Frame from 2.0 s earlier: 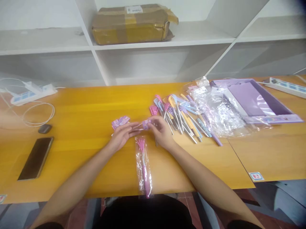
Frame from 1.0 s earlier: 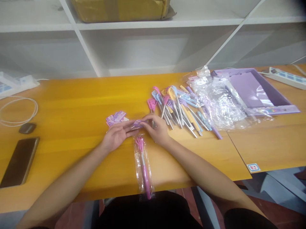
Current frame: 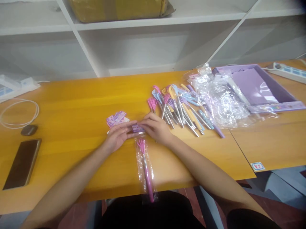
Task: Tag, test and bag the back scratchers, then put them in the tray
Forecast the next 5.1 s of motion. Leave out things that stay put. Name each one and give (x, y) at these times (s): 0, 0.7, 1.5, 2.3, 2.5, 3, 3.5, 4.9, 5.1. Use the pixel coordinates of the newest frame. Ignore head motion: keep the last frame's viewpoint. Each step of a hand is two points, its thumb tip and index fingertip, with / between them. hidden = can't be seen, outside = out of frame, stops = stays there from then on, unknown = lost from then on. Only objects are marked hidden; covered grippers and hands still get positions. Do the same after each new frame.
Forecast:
pink back scratcher in clear bag: (146, 169) (146, 171) (146, 169) (142, 167) (141, 168) (143, 169) (144, 165) (249, 73) hidden
left hand: (128, 128)/(136, 122) (132, 129)/(136, 122) (134, 132)/(137, 122) (135, 132)/(136, 127) (134, 132)/(135, 128) (137, 132)/(127, 134) (134, 131)/(125, 132) (131, 134)/(135, 130) (132, 134)/(135, 132)
right hand: (142, 125)/(137, 125) (145, 130)/(135, 130) (140, 127)/(139, 121) (141, 131)/(136, 131) (142, 134)/(139, 134) (136, 132)/(139, 123) (142, 130)/(139, 122) (246, 67)/(249, 65) (231, 82)/(233, 81)

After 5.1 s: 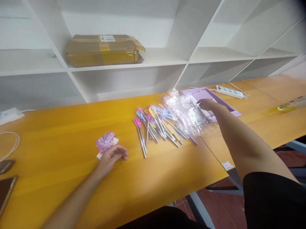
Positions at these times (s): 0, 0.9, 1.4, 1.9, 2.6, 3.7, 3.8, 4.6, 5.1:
purple scratcher claw with telescopic metal shaft: hidden hidden (211, 106) (200, 144) (217, 167) (158, 136) (155, 136) (151, 142) (147, 139)
purple scratcher handle: (194, 140) (194, 140) (194, 140) (194, 143) (192, 157) (126, 153) (128, 154) (127, 155) (121, 150)
left hand: (122, 154)/(125, 152) (123, 156)/(125, 156) (123, 154)/(125, 155) (123, 154)/(126, 156) (125, 157)/(128, 160) (127, 156)/(131, 151) (128, 157)/(132, 149) (127, 157)/(133, 150) (122, 152)/(125, 147)
right hand: (193, 102)/(195, 101) (167, 120)/(169, 124) (208, 100)/(200, 109) (195, 145)/(200, 146) (202, 168)/(211, 176) (164, 125)/(155, 134) (161, 126)/(153, 135) (154, 134)/(147, 143) (163, 122)/(163, 129)

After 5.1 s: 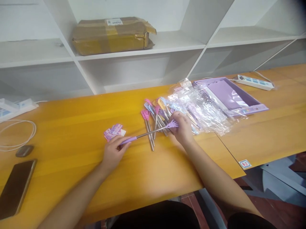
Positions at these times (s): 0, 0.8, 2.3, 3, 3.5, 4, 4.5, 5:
purple scratcher claw with telescopic metal shaft: (155, 131) (147, 143) (147, 145) (138, 120) (130, 118) (132, 109) (137, 92) (150, 88)
purple scratcher handle: (128, 141) (120, 149) (128, 152) (118, 126) (111, 123) (105, 115) (27, 116) (20, 117)
left hand: (129, 143)/(132, 139) (111, 144)/(115, 150) (121, 150)/(123, 157) (125, 127)/(122, 131) (121, 123)/(116, 128) (112, 115)/(105, 118) (57, 111)/(42, 124) (52, 112)/(34, 127)
right hand: (174, 113)/(173, 121) (153, 132)/(159, 140) (146, 135)/(152, 143) (144, 122)/(146, 120) (140, 115)/(134, 120) (144, 106)/(141, 109) (203, 74)/(193, 79) (227, 69)/(217, 73)

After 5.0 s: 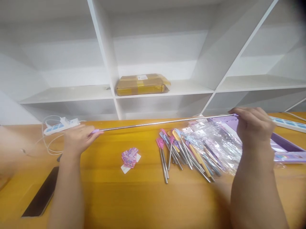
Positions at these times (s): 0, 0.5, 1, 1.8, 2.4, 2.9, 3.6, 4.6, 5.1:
purple scratcher claw with telescopic metal shaft: (168, 122) (169, 118) (159, 114) (154, 117) (159, 140) (159, 140) (150, 144) (167, 117) (163, 112)
purple scratcher handle: (94, 132) (86, 126) (78, 121) (86, 123) (138, 142) (138, 140) (117, 144) (82, 125) (81, 120)
left hand: (102, 130)/(90, 138) (97, 125)/(85, 130) (86, 118)/(80, 123) (91, 120)/(85, 123) (144, 141)/(140, 140) (138, 143)/(140, 139) (142, 144)/(148, 144) (90, 124)/(85, 125) (94, 119)/(83, 122)
right hand: (237, 114)/(229, 115) (243, 113)/(232, 109) unknown

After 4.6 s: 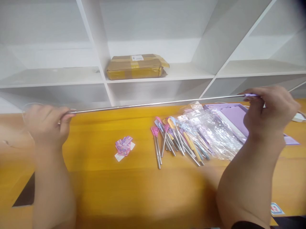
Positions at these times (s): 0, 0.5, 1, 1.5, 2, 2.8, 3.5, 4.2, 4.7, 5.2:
purple scratcher claw with telescopic metal shaft: (162, 103) (158, 97) (155, 100) (155, 101) (157, 102) (143, 129) (138, 132) (128, 111) (143, 106) (147, 106)
purple scratcher handle: (57, 113) (54, 107) (52, 111) (55, 111) (64, 111) (111, 128) (103, 127) (41, 118) (35, 117) (51, 115)
left hand: (72, 113)/(67, 113) (76, 106)/(63, 110) (68, 113)/(59, 114) (68, 114)/(62, 114) (75, 112)/(74, 110) (133, 130)/(132, 129) (138, 135)/(138, 131) unknown
right hand: (251, 94)/(244, 98) (253, 92)/(245, 94) (249, 94)/(245, 92) (250, 96)/(245, 95) (244, 96)/(240, 95) (159, 129)/(152, 130) (156, 132)/(150, 133) (199, 106)/(188, 108) (220, 101)/(217, 99) (228, 96)/(226, 96)

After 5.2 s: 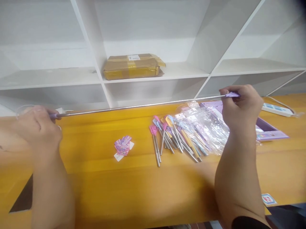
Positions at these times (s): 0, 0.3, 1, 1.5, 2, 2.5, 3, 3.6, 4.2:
purple scratcher claw with telescopic metal shaft: (145, 106) (144, 106) (135, 130) (142, 143) (154, 155) (152, 154) (151, 153) (147, 149) (138, 142)
purple scratcher handle: (48, 116) (48, 118) (103, 127) (124, 146) (143, 166) (142, 167) (141, 169) (139, 167) (134, 164)
clear plastic sleeve: hidden hidden hidden hidden hidden hidden (204, 130) (231, 96) (141, 171)
left hand: (40, 109)/(58, 116) (40, 107)/(56, 118) (119, 120)/(118, 133) (136, 143)/(133, 154) (145, 165)/(145, 171) (143, 166)/(145, 173) (143, 166)/(144, 174) (142, 166)/(145, 155) (139, 163)/(143, 163)
right hand: (222, 94)/(221, 93) (222, 94)/(221, 92) (149, 127)/(150, 129) (148, 138)/(151, 140) (156, 146)/(158, 147) (161, 147)/(158, 138) (187, 129)/(191, 125) (229, 108)/(230, 103) (155, 146)/(155, 144)

